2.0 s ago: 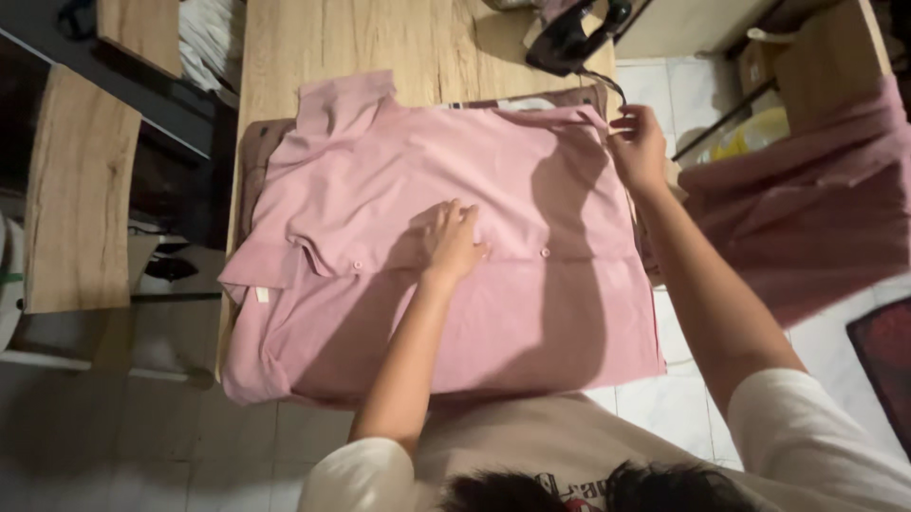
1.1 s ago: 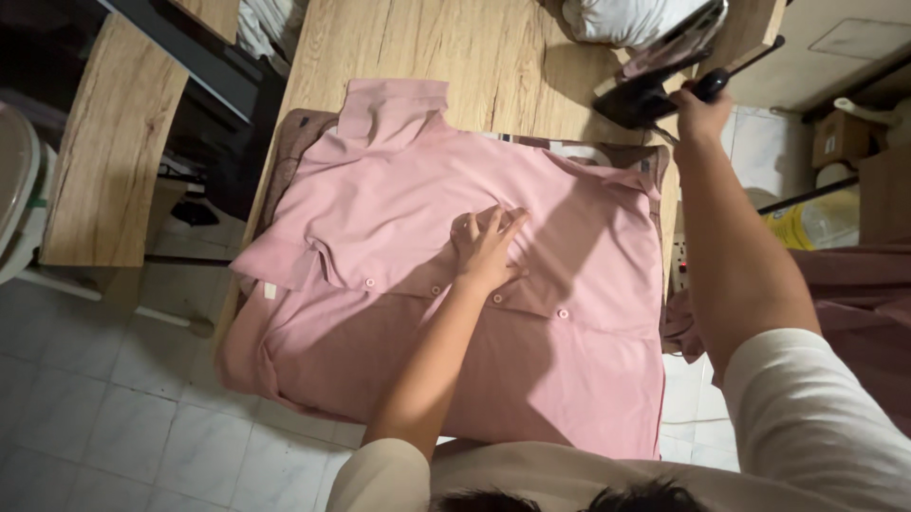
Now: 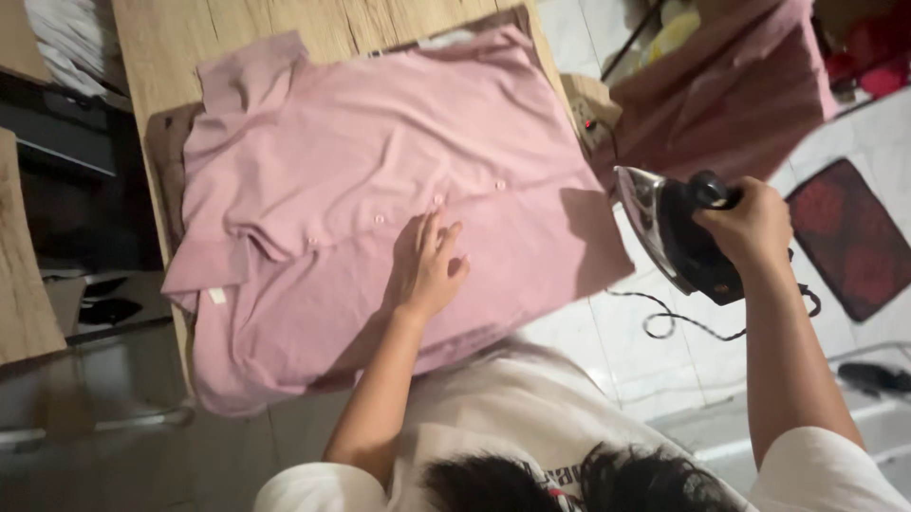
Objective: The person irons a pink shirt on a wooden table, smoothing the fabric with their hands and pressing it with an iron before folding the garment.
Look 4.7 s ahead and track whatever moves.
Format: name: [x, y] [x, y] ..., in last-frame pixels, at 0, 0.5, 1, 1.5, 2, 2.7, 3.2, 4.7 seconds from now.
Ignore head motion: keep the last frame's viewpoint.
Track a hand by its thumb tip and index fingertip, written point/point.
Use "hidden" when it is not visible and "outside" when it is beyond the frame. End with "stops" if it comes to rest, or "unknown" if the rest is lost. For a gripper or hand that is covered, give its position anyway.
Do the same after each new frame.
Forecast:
black clothes iron: [683, 232] [571, 290] [554, 235] [561, 249] [614, 274] [607, 292] [549, 257] [492, 230]
left hand: [466, 260]/[459, 226] [444, 296]/[435, 256] [443, 310]/[433, 271] [457, 300]/[437, 269] [460, 302]/[440, 270] [461, 306]/[440, 275] [414, 320]/[389, 297] [404, 325]/[379, 302]
right hand: [703, 217]/[726, 201] [573, 263]/[604, 244] [547, 195]/[575, 178] [548, 214]/[571, 188] [611, 232]/[633, 208] [599, 253]/[621, 221] [539, 219]/[554, 191] [470, 197]/[489, 163]

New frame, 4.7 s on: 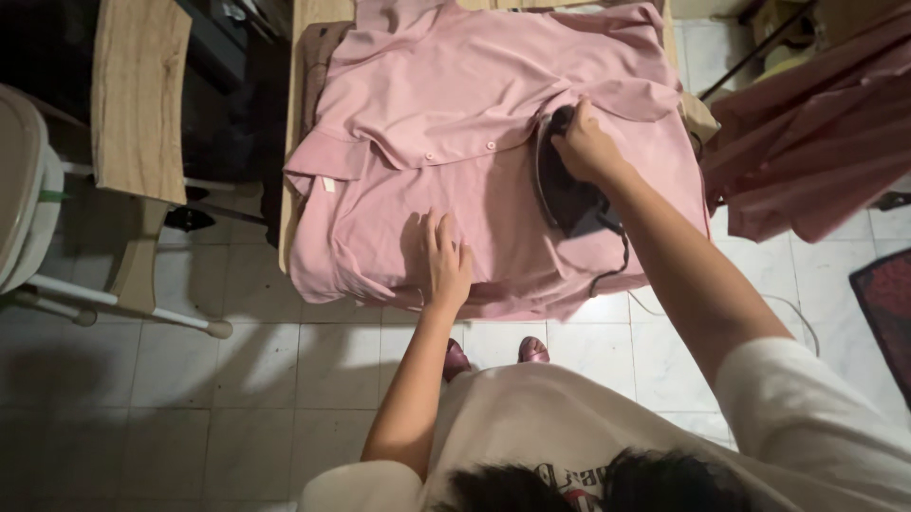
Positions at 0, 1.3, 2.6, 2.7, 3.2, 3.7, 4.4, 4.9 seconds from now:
pink button-up shirt: [491, 159] [491, 159] [491, 159] [491, 159] [491, 159] [489, 130] [492, 149] [483, 152]
black clothes iron: [572, 171] [529, 174] [484, 144] [486, 141] [484, 232] [437, 171] [435, 246] [428, 218]
left hand: [466, 243]/[448, 214] [411, 252]/[407, 222] [368, 249]/[366, 227] [368, 248]/[363, 228] [355, 235]/[345, 214] [341, 219]/[331, 200] [324, 198]/[320, 199] [306, 194]/[295, 187]
right hand: [555, 139]/[583, 110] [512, 141]/[542, 100] [469, 106]/[490, 69] [472, 103]/[489, 75] [471, 216]/[480, 182] [413, 139]/[426, 112] [426, 223]/[443, 194] [417, 190]/[433, 167]

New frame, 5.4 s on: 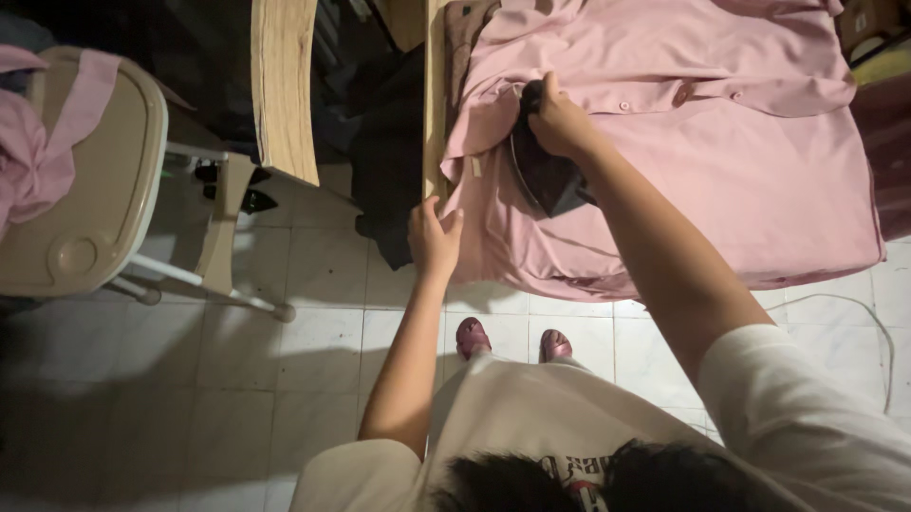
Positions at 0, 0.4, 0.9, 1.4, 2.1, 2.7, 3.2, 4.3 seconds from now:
pink button-up shirt: [658, 135] [653, 130] [655, 131] [652, 132] [647, 140] [651, 142] [630, 147] [630, 147]
black clothes iron: [548, 152] [541, 226] [509, 179] [503, 142] [512, 214] [503, 161] [531, 162] [691, 189]
left hand: [458, 211]/[436, 197] [438, 190]/[435, 192] [437, 193]/[438, 190] [441, 196]/[439, 201] [431, 206]/[430, 201] [437, 222]/[433, 203] [474, 215]/[462, 198] [534, 229]/[530, 208]
right hand: [537, 115]/[554, 83] [529, 201]/[544, 170] [492, 147]/[516, 94] [488, 104]/[511, 73] [502, 193]/[516, 155] [484, 135]/[497, 81] [520, 136]/[531, 95] [695, 151]/[735, 117]

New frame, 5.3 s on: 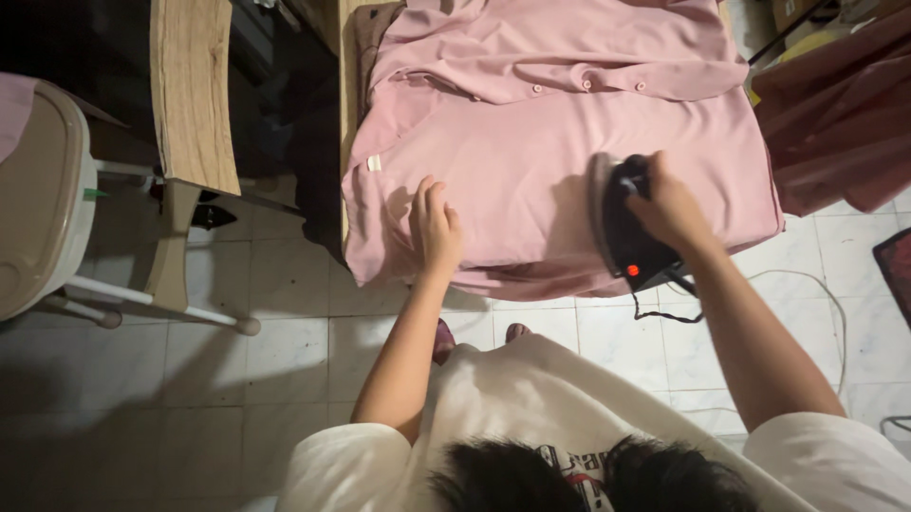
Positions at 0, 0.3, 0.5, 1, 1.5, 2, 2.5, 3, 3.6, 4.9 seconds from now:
black clothes iron: [632, 222] [547, 221] [510, 216] [525, 207] [653, 224] [703, 230] [864, 173] outside outside outside
left hand: [447, 208]/[441, 185] [401, 196]/[396, 172] [388, 191]/[384, 166] [418, 168]/[413, 144] [553, 173]/[557, 148] [628, 135]/[631, 112] [654, 50]/[659, 25] outside outside [618, 37]/[616, 9]
right hand: [633, 198]/[650, 167] [539, 203]/[546, 167] [497, 199]/[500, 161] [513, 191]/[524, 155] [659, 204]/[682, 175] [716, 209]/[758, 165] [898, 168]/outside outside outside [754, 34]/[790, 3]

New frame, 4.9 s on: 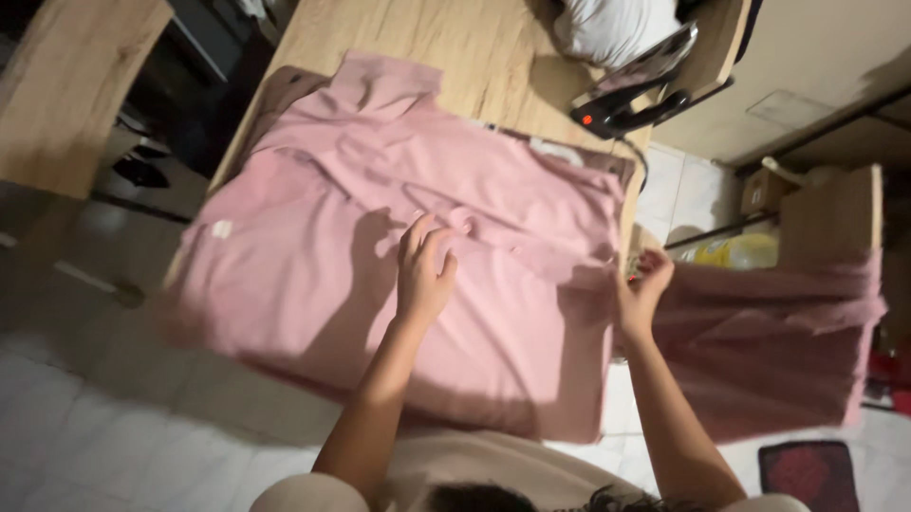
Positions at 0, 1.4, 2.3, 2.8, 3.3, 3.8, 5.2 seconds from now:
pink button-up shirt: [413, 256] [449, 239] [439, 249] [438, 252] [444, 271] [457, 252] [464, 255]
left hand: [451, 257]/[450, 234] [304, 370]/[306, 346] [295, 349]/[315, 340] [256, 308]/[281, 316] [319, 293]/[313, 257] [356, 292]/[344, 289] [287, 302]/[229, 284]
right hand: [612, 268]/[649, 251] [500, 396]/[514, 372] [390, 402]/[401, 385] [579, 444]/[583, 440] [686, 323]/[689, 315] [683, 299]/[674, 299] [626, 314]/[659, 309]

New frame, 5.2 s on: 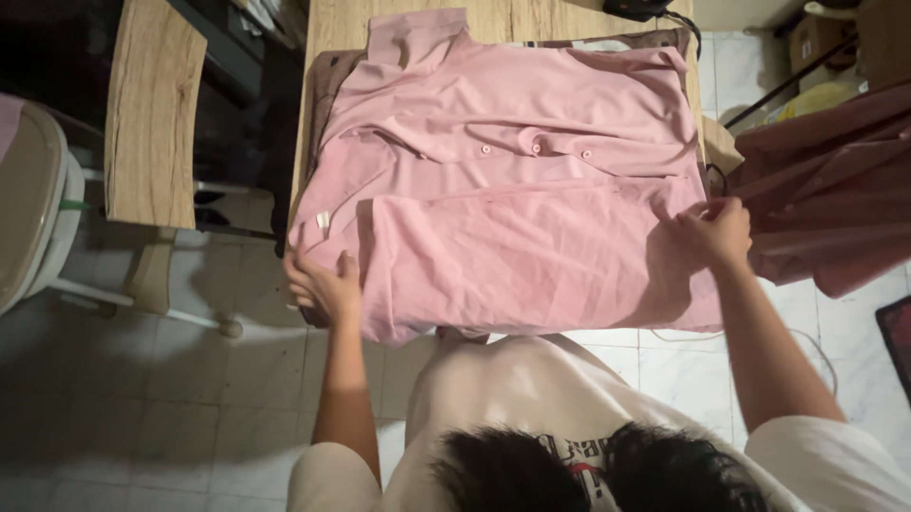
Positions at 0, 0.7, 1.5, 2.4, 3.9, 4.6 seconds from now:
pink button-up shirt: [510, 188] [499, 175] [494, 172] [494, 170] [500, 123] [498, 83]
left hand: [350, 256]/[295, 244] [382, 311]/[379, 305] [302, 227]/[318, 225] [335, 186]/[311, 173] [316, 32]/[310, 20] [382, 39]/outside
right hand: [680, 218]/[712, 208] [702, 276]/[727, 285] [719, 234]/[723, 232] [682, 124]/[697, 118] outside [635, 42]/[642, 1]

